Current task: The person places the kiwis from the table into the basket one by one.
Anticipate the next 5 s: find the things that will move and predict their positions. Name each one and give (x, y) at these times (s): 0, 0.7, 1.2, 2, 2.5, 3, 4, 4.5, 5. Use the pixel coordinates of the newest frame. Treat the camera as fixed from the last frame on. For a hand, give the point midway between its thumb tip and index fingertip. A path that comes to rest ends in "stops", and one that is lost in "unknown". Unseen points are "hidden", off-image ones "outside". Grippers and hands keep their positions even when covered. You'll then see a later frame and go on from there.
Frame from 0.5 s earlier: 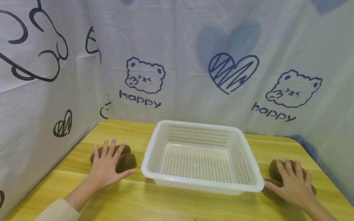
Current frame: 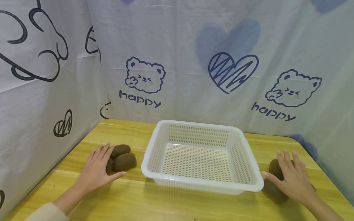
brown kiwi: (109, 166) (109, 166) (109, 166) (102, 167) (101, 168) (104, 160) (128, 148) (146, 144) (166, 148)
left hand: (122, 156) (111, 160) (102, 166) (99, 167) (99, 166) (100, 159) (124, 147) (141, 144) (161, 147)
right hand: (265, 158) (248, 158) (245, 161) stops

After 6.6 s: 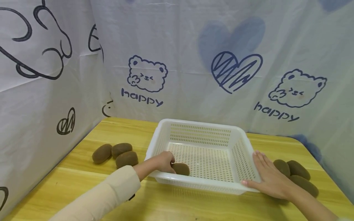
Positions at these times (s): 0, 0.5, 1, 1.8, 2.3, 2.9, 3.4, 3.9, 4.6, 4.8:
brown kiwi: (127, 160) (127, 160) (127, 160) (127, 160) (128, 161) (128, 161) (130, 159) (129, 153) (140, 143) (145, 139)

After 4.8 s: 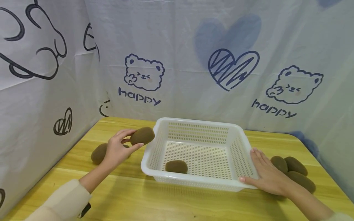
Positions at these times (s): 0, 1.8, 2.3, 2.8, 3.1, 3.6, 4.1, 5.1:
brown kiwi: (142, 136) (178, 153) (176, 155) stops
left hand: (141, 137) (175, 152) (177, 148) (173, 132) (165, 130) (152, 137) (137, 145) (125, 148)

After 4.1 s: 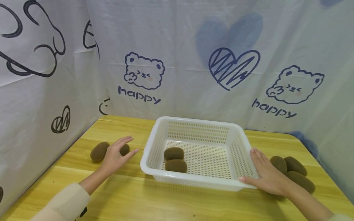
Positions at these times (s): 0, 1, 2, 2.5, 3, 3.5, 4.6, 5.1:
brown kiwi: (123, 150) (120, 151) (122, 150) (124, 150) (125, 151) (127, 146) (143, 140) (163, 146)
left hand: (136, 143) (125, 146) (123, 148) (124, 148) (126, 148) (127, 144) (142, 139) (161, 144)

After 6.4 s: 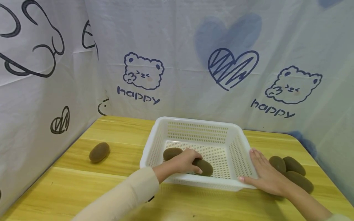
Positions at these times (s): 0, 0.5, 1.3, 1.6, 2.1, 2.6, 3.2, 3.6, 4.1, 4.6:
left hand: (200, 162) (200, 166) (195, 153) (189, 147) (172, 140) (151, 139) (131, 140) (121, 139) (106, 139) (101, 146)

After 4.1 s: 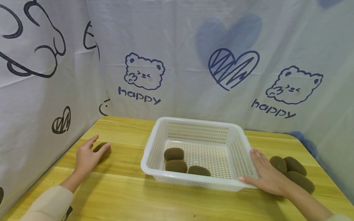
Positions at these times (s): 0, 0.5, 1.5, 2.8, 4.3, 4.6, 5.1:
brown kiwi: (102, 151) (101, 151) (101, 151) (112, 145) (131, 133) (137, 134) (154, 136)
left hand: (107, 139) (102, 146) (102, 149) (113, 142) (131, 132) (136, 132) (152, 134)

